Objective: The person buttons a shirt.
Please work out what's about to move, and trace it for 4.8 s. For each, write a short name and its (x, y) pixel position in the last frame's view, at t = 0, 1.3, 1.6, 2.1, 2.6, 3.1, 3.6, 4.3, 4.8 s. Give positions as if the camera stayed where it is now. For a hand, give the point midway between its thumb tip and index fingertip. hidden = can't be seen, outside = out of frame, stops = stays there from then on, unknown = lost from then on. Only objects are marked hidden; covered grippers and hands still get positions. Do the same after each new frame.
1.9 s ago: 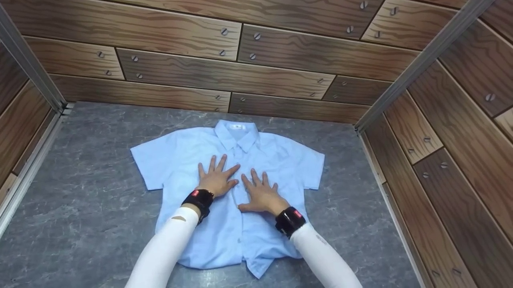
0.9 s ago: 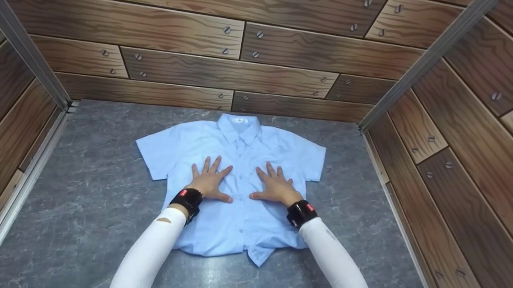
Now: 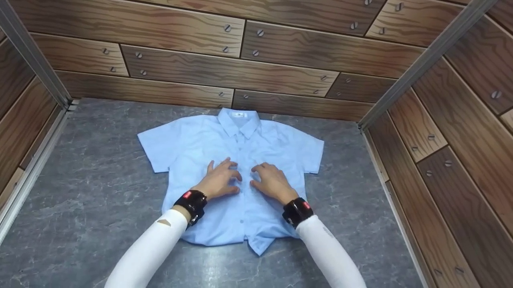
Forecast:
right hand: (259, 179) (250, 189) (249, 189) (251, 187) (252, 191) (259, 192) (257, 190) (254, 185) (253, 188)

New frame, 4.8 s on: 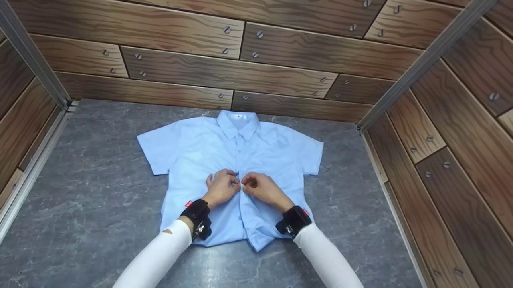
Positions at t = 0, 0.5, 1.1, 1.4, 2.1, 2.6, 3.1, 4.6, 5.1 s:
light blue short-sleeved shirt: (238, 175) (238, 175) (238, 175) (238, 175) (238, 175) (238, 176) (237, 176) (238, 175) (239, 165)
left hand: (248, 189) (249, 190) (247, 189) (246, 190) (249, 179) (250, 179) (246, 182) (186, 195) (192, 169)
right hand: (252, 189) (253, 188) (253, 190) (253, 190) (255, 190) (247, 194) (263, 188) (307, 196) (306, 179)

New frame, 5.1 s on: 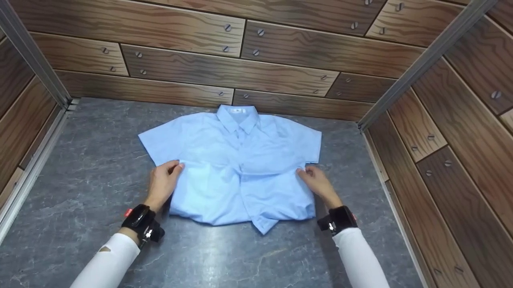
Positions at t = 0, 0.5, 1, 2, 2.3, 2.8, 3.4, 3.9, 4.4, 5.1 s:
left hand: (193, 168) (198, 190) (193, 168) (192, 146) (193, 148) (189, 153) (197, 183) (197, 174) (229, 194) (241, 199)
right hand: (307, 177) (307, 186) (319, 164) (315, 146) (302, 148) (307, 153) (307, 184) (311, 175) (271, 198) (267, 194)

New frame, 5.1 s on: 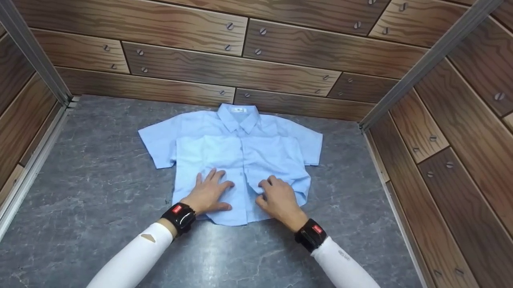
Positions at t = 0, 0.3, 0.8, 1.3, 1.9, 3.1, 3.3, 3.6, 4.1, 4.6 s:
light blue short-sleeved shirt: (240, 163) (240, 164) (239, 164) (239, 163) (239, 163) (239, 174) (239, 174) (239, 174) (239, 175) (239, 179)
left hand: (241, 198) (241, 199) (255, 200) (254, 196) (254, 196) (256, 220) (254, 211) (246, 179) stops
right hand: (268, 194) (257, 202) (289, 190) (300, 194) (317, 209) (259, 181) (259, 185) (259, 187) (258, 188) (254, 182)

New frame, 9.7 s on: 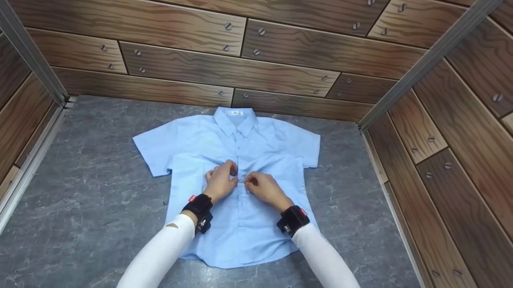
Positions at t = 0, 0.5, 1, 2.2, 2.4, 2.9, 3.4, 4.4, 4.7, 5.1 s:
left hand: (245, 177) (245, 177) (246, 178) (244, 191) (245, 191) (249, 193) (248, 190) (249, 179) (250, 180) (252, 186)

